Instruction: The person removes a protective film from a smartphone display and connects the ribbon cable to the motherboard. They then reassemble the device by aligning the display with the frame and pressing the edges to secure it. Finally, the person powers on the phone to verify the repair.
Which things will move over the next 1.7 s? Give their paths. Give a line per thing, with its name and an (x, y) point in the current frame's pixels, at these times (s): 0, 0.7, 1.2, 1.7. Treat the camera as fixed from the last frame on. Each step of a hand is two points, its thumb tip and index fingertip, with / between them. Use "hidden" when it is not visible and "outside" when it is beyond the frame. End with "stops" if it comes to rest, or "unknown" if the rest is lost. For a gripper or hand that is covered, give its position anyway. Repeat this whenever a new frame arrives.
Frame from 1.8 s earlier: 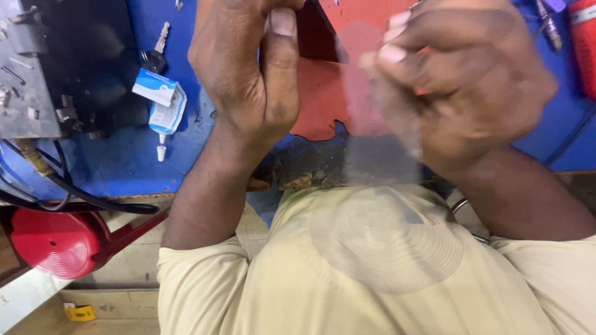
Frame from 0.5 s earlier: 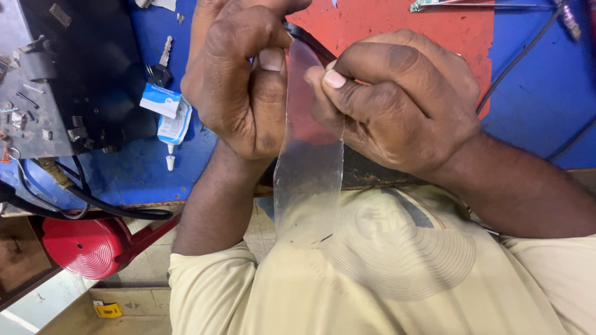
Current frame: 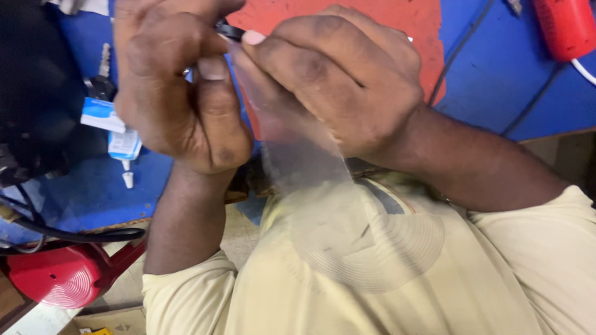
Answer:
smartphone display with orange ribbon cable: (233, 33) (244, 31) (236, 46) (241, 41)
clear plastic film: (303, 154) (322, 132) (328, 146) (310, 142)
left hand: (216, 52)/(215, 37) (207, 47)/(211, 23) (206, 62)/(208, 37) (222, 50)/(214, 35)
right hand: (264, 57)/(263, 45) (287, 51)/(285, 54) (276, 61)/(279, 67) (274, 57)/(285, 65)

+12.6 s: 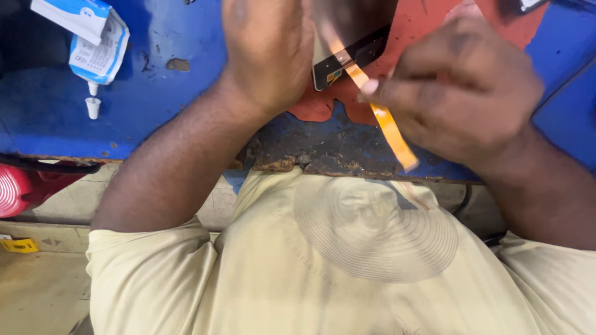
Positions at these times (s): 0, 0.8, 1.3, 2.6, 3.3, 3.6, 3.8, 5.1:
smartphone display with orange ribbon cable: (352, 33) (364, 38) (365, 33) (385, 1) (407, 13) (438, 9) (430, 10) (420, 9)
left hand: (291, 1)/outside (297, 37)/(309, 25) outside outside outside outside outside outside
right hand: (373, 94)/(375, 82) (361, 122)/(348, 111) (369, 88)/(381, 68) (395, 30)/(446, 15) (413, 1)/outside outside (419, 4)/outside (406, 22)/outside

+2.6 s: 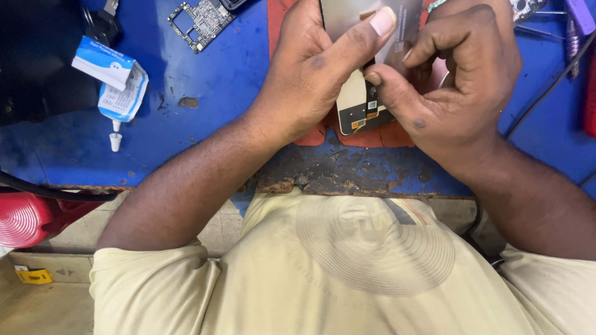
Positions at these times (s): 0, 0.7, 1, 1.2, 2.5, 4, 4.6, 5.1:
smartphone display with orange ribbon cable: (372, 51) (391, 61) (415, 59) (409, 59) (402, 57) (401, 65) (395, 70) (395, 73)
left hand: (381, 24)/(384, 19) (394, 27)/(395, 32) (371, 6)/(373, 23) outside/(361, 25) (344, 19)/(340, 41) (344, 17)/(337, 52) (344, 24)/(322, 52) (338, 15)/(320, 43)
right hand: (383, 73)/(425, 61) (394, 54)/(413, 13) (409, 51)/(408, 30) (400, 56)/(404, 44) (391, 66)/(417, 40) (395, 73)/(402, 52) (383, 81)/(408, 46) (387, 85)/(402, 48)

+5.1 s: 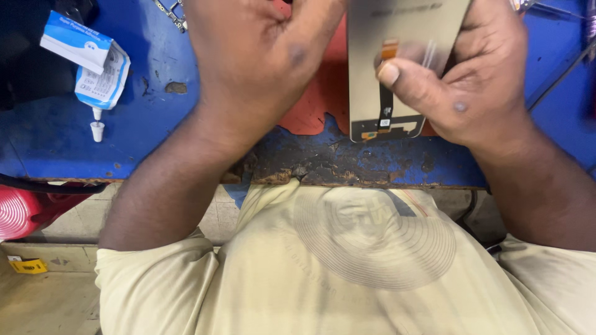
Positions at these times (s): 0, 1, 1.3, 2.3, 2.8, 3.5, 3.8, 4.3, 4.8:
smartphone display with orange ribbon cable: (399, 56) (389, 94) (393, 91) (381, 100) (407, 83) (415, 87) (416, 88) (413, 84) (406, 74)
left hand: outside/(313, 22) (388, 30)/(385, 58) (365, 43)/(377, 49) (385, 44)/(357, 72) outside/(316, 26) (350, 56)/(360, 36) (360, 57)/(367, 36) (371, 45)/(349, 45) (342, 35)/(340, 33)
right hand: (389, 70)/(406, 26) (387, 112)/(397, 78) (392, 111)/(402, 73) (382, 114)/(399, 79) (402, 103)/(403, 22) (412, 103)/(404, 30) (408, 102)/(405, 9) (410, 95)/(417, 35) (399, 87)/(413, 35)

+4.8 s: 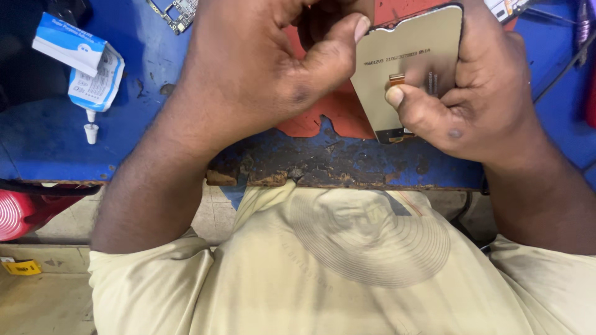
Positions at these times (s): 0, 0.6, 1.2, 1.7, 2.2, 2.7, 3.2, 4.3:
smartphone display with orange ribbon cable: (405, 74) (504, 20) (380, 24) (366, 29) (372, 27) (421, 14) (325, 16) (334, 18)
left hand: (342, 33)/(340, 32) (371, 14)/(354, 24) outside/(387, 11) outside outside (393, 49)/(389, 16) (388, 77)/(387, 3) outside
right hand: (397, 87)/(412, 35) (440, 47)/(461, 20) (429, 38)/(434, 25) (405, 49)/outside (411, 43)/outside (487, 2)/(491, 15) (394, 54)/(403, 34) (460, 42)/(460, 34)

